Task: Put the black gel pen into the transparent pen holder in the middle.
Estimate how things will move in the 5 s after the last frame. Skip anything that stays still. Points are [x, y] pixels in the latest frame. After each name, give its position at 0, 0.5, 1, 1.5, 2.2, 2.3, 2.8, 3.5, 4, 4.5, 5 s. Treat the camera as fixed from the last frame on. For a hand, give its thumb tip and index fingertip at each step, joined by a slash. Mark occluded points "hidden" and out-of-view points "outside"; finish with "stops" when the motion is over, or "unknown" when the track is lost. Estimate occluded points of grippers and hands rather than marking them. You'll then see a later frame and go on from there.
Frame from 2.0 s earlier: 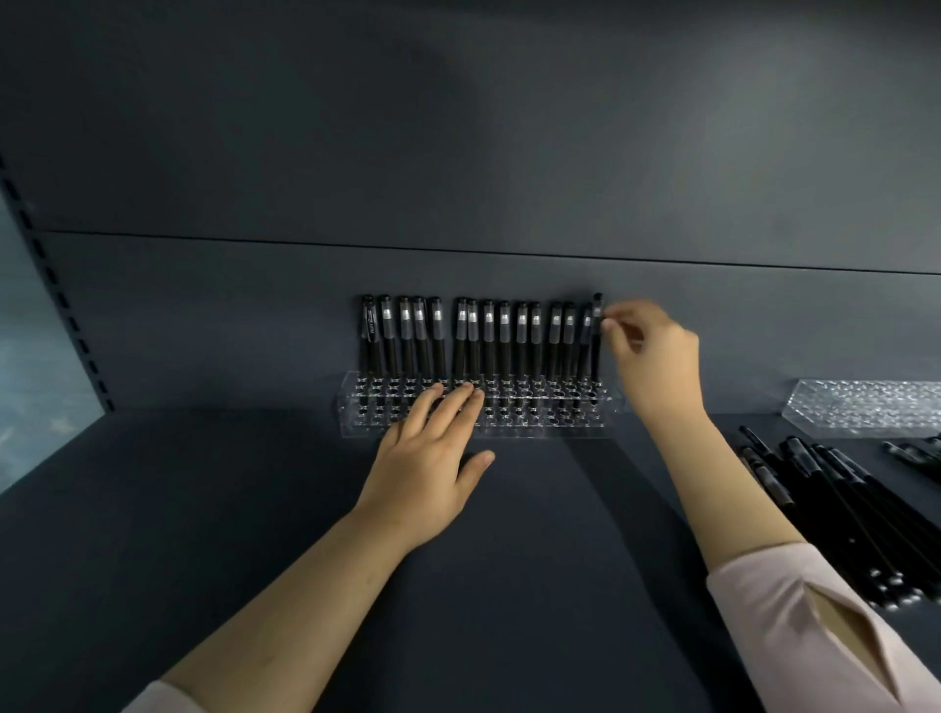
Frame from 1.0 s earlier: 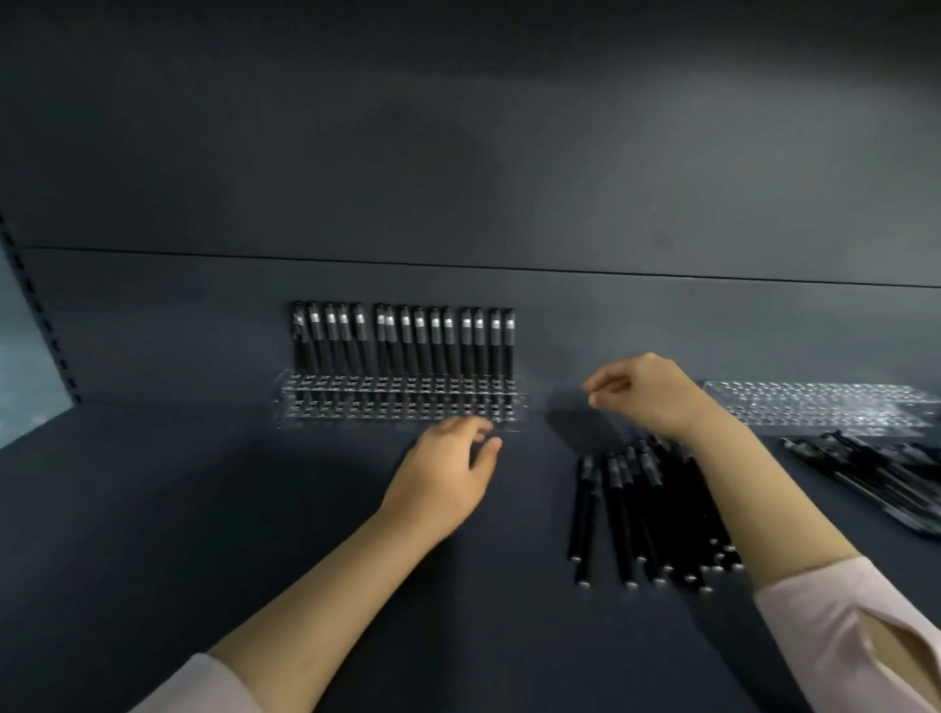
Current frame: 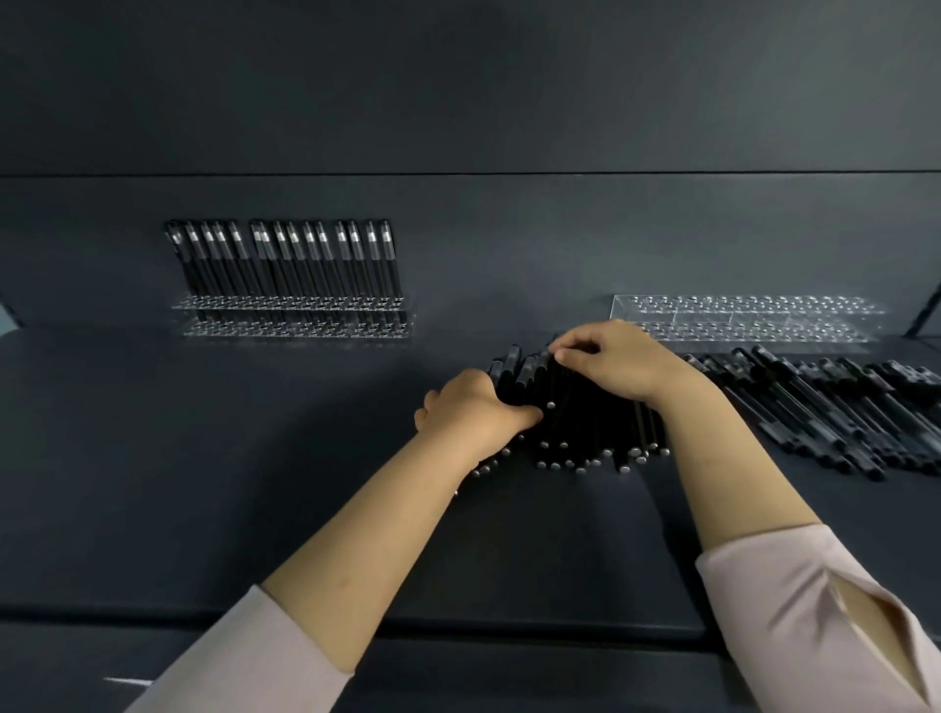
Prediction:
bunch of black gel pens: [500, 412] [496, 391] [430, 385] [231, 340] [82, 315] stops
black gel pen: hidden hidden [456, 400] [273, 321] [143, 248] [154, 253] [170, 272] [116, 267] stops
black gel pen: hidden hidden hidden hidden hidden hidden hidden [77, 333] [121, 225] [136, 257] [123, 270]
left hand: [547, 407]/[503, 398] [518, 403]/[500, 402] [470, 375]/[473, 378] [247, 324]/[258, 327] [84, 292]/[95, 292] [81, 293]/[93, 293] [84, 298]/[96, 299] [86, 300]/[102, 306] stops
right hand: [555, 351]/[547, 352] [555, 348]/[547, 345] [510, 316]/[507, 314] [297, 267]/[312, 251] [143, 214]/[135, 190] [147, 227]/[143, 204] [190, 246]/[171, 209] [99, 267]/[106, 265] [161, 181]/[155, 170] [160, 223]/[147, 205] [138, 243]/[138, 226]

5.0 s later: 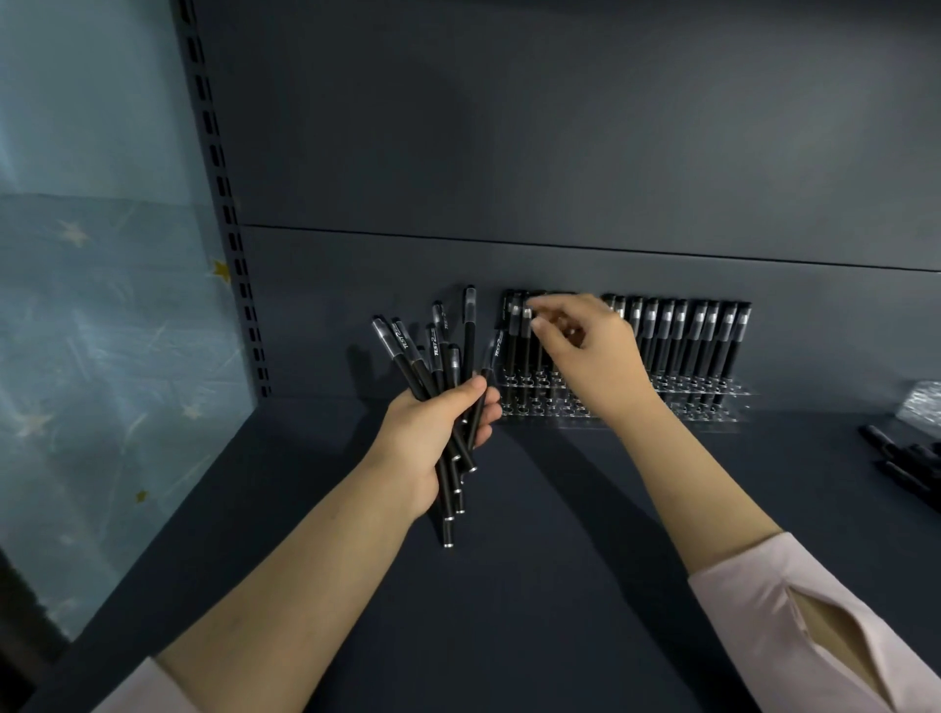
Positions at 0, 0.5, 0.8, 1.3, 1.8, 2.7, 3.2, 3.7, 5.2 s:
bunch of black gel pens: [445, 404] [457, 404] [453, 405] [456, 412] [458, 412] [470, 414] [461, 431] [454, 417] [461, 428]
black gel pen: [484, 390] [503, 391] [592, 331] [595, 330] [552, 348] stops
black gel pen: hidden hidden hidden hidden hidden [531, 370] [617, 308] [575, 345] [559, 349]
left hand: [482, 382]/[488, 387] [496, 381]/[503, 381] [487, 383]/[492, 383] [486, 392]/[492, 390] [488, 392]/[492, 383] [513, 395]/[516, 388] [497, 418]/[510, 421] [480, 386]/[481, 388] [481, 409]/[489, 409]
right hand: [539, 320]/[528, 300] [523, 323]/[534, 319] [635, 271]/[659, 273] [607, 279]/[622, 285] [561, 309]/[561, 282] [545, 328]/[559, 305] [636, 294]/[654, 250] [582, 326]/[581, 285] [644, 277]/[665, 276]

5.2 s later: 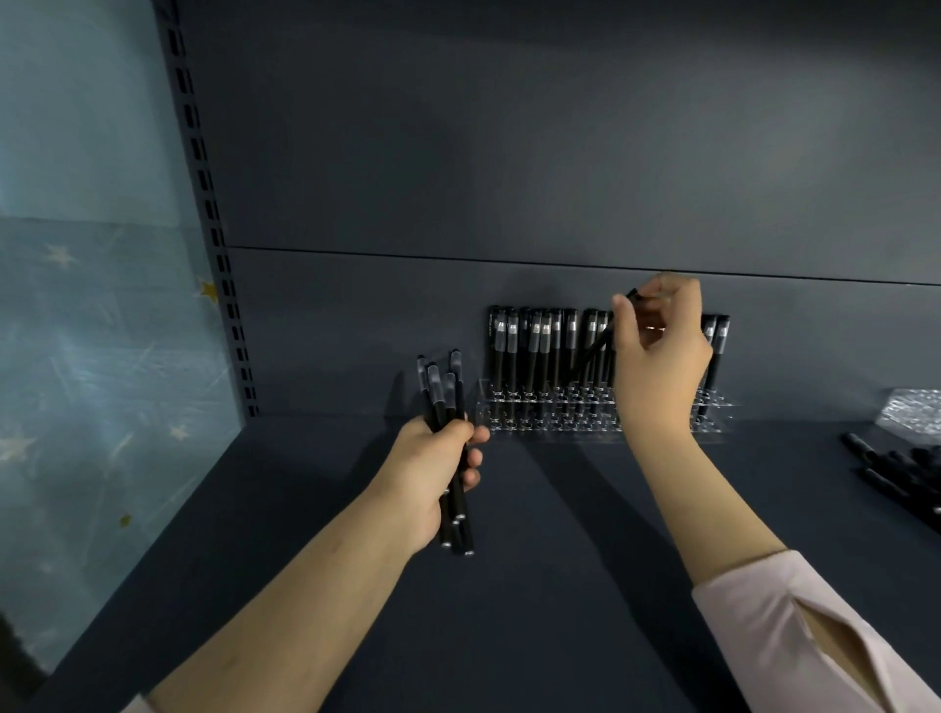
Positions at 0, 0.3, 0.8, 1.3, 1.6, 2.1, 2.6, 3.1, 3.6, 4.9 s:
bunch of black gel pens: [448, 444] [455, 441] [449, 435] [456, 430] [463, 428] [458, 444] [456, 439] [461, 436] [507, 396] [514, 404]
black gel pen: [600, 343] [593, 352] [563, 366] [563, 365] [562, 364] [561, 363] [561, 363] [561, 363] hidden hidden
black gel pen: hidden hidden hidden [493, 390] [509, 388] [618, 328] [594, 349] [578, 362] hidden hidden
black gel pen: hidden hidden hidden hidden hidden hidden hidden hidden [551, 375] [585, 357]
left hand: [468, 425]/[476, 425] [481, 411]/[484, 410] [465, 413]/[475, 408] [487, 402]/[488, 395] [497, 404]/[494, 398] [482, 412]/[489, 419] [472, 414]/[478, 410] [481, 411]/[488, 412] [534, 364]/[539, 366] [536, 388]/[539, 390]
right hand: [623, 294]/[643, 293] [602, 301]/[619, 300] [571, 331]/[570, 307] [511, 345]/[510, 336] [518, 353]/[535, 328] [628, 313]/[649, 270] [608, 335]/[610, 294] [574, 338]/[563, 313] [573, 330]/[565, 313] [580, 329]/[576, 305]

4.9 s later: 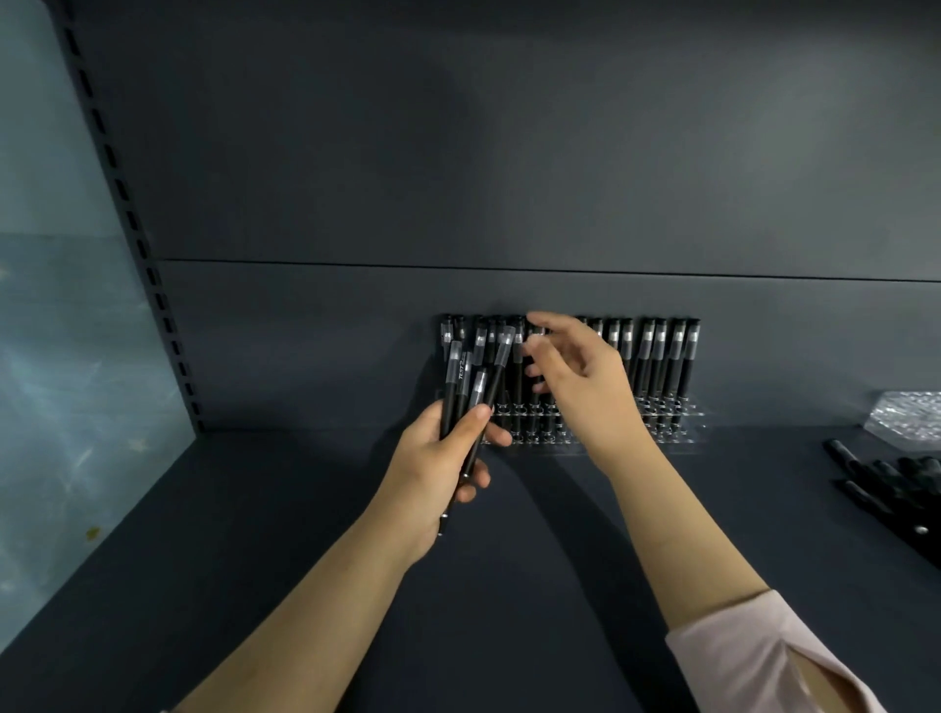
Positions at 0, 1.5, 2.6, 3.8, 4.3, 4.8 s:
bunch of black gel pens: [462, 422] [464, 434] [485, 432] [473, 428] [476, 429] [495, 423]
black gel pen: [490, 394] [592, 367] hidden hidden hidden hidden
black gel pen: hidden hidden [497, 436] [594, 367] stops
left hand: [483, 404]/[489, 405] [477, 416]/[491, 411] [494, 421]/[513, 420] [477, 421]/[495, 434] [474, 422]/[490, 434] [497, 425]/[513, 431]
right hand: [531, 341]/[528, 314] [606, 336]/[607, 312] [522, 390]/[529, 369] [610, 355]/[607, 306] [595, 363]/[600, 316] [533, 388]/[536, 375]

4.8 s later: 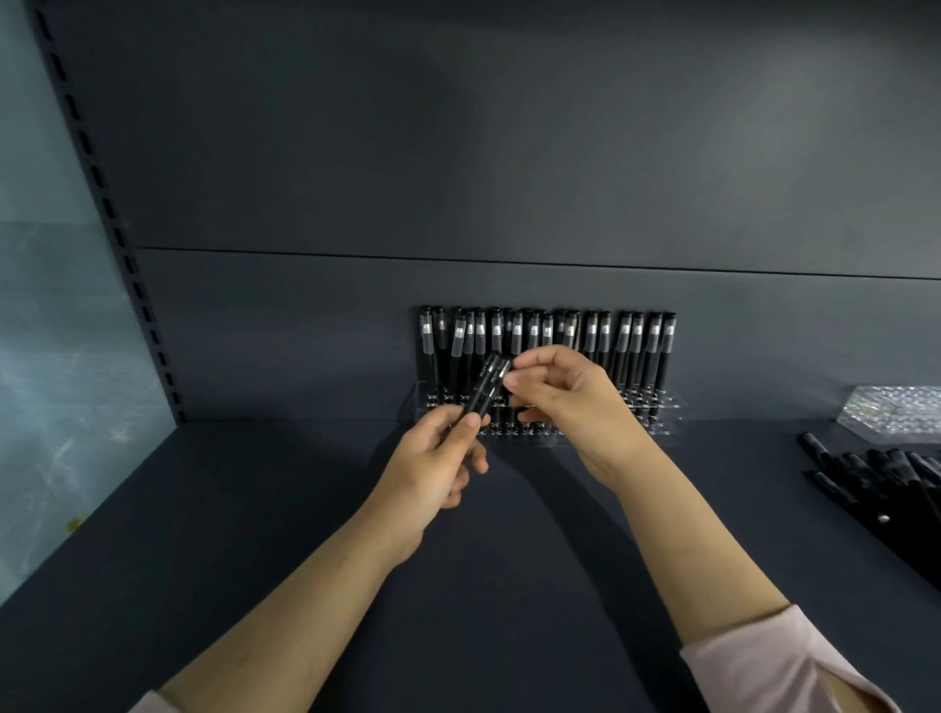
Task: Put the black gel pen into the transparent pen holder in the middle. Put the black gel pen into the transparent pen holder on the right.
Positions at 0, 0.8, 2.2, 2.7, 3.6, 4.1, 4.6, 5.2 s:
black gel pen: [481, 413] [621, 354] hidden hidden hidden hidden hidden hidden
black gel pen: hidden [468, 426] [511, 410] [641, 338] [593, 370] hidden hidden hidden
left hand: [474, 415]/[489, 421] [456, 429]/[489, 433] [504, 421]/[509, 405] [517, 435]/[513, 389] [530, 434]/[534, 392] [838, 462]/[802, 437] outside/[814, 474] [931, 507]/[834, 481]
right hand: [509, 379]/[513, 366] [653, 322]/[665, 309] [544, 358]/[547, 339] [669, 306]/[681, 287] [642, 387]/[645, 354] [917, 480]/[889, 439] outside/[909, 462] outside/[923, 457]

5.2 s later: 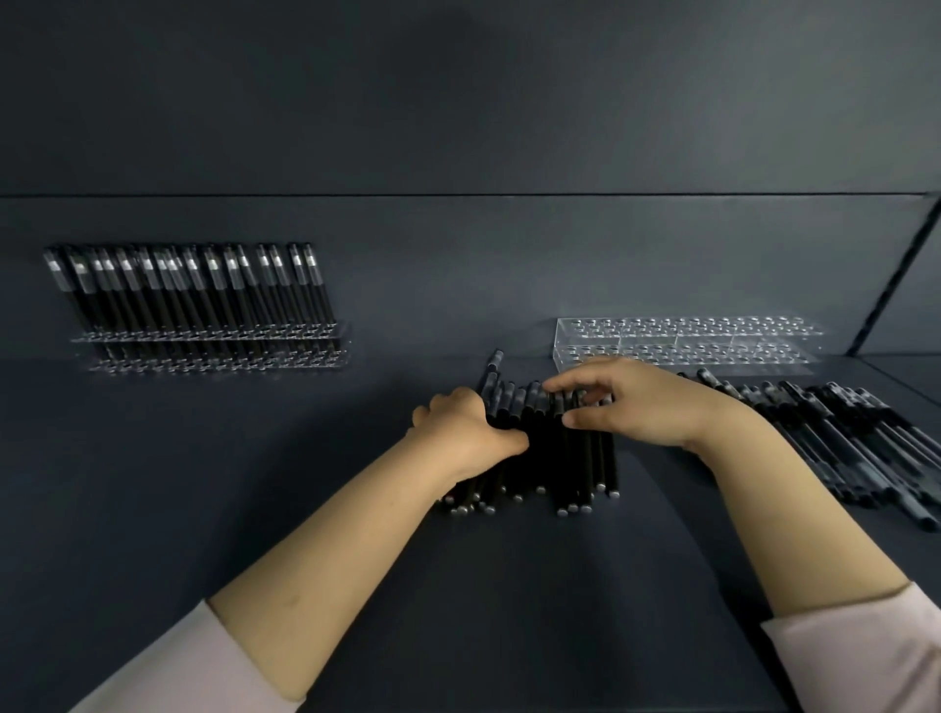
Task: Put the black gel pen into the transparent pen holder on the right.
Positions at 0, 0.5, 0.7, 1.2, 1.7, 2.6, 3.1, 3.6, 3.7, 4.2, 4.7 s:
bunch of black gel pens: [482, 434] [468, 443] [463, 445] [464, 448] [475, 443] [369, 421] [191, 376] [124, 357] [131, 357] [132, 354] [139, 352]
black gel pen: hidden hidden hidden hidden hidden [406, 415] [261, 353] [206, 261] [207, 264] [222, 266] [224, 289]
left hand: [525, 430]/[473, 409] [506, 423]/[456, 426] [472, 396]/[448, 404] [516, 426]/[446, 417] [526, 430]/[470, 419] [415, 400]/[414, 413] [223, 339]/[234, 346] [138, 321]/[149, 321] [149, 328]/[156, 325] [147, 325]/[157, 325] [157, 330]/[166, 329]
right hand: [562, 415]/[538, 381] [560, 407]/[542, 380] [559, 401]/[542, 379] [550, 405]/[536, 384] [548, 408]/[535, 386] [450, 345]/[449, 343] [286, 281]/[292, 269] [222, 211]/[198, 191] [226, 219]/[197, 200] [240, 222]/[216, 205] [233, 251]/[213, 228]

